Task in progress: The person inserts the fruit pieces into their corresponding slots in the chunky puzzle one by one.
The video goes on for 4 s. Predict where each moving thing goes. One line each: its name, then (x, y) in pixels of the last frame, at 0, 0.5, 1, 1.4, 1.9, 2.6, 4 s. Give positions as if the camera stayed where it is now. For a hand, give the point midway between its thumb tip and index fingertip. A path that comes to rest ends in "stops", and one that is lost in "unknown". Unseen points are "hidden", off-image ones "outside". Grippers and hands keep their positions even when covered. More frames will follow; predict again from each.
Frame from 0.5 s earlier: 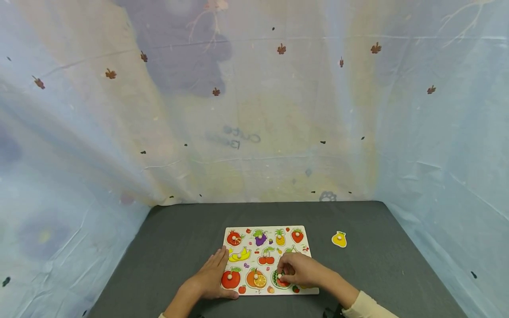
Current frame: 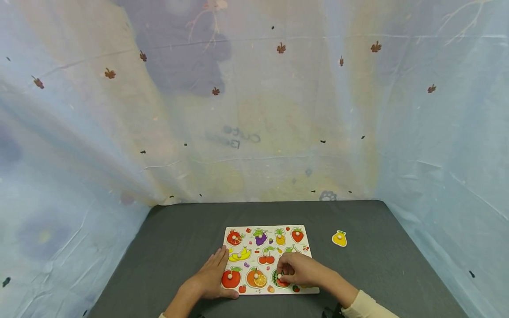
right hand: (276, 279) (276, 279) (280, 273) (289, 260) (302, 247) (325, 233) (338, 240)

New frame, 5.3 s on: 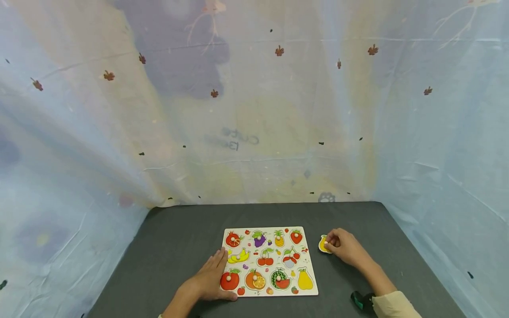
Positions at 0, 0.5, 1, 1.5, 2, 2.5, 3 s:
yellow pear puzzle piece: (326, 245) (320, 252) (314, 264) (308, 273) (305, 278) stops
right hand: (324, 246) (316, 253) (310, 265) (304, 273) (300, 278) stops

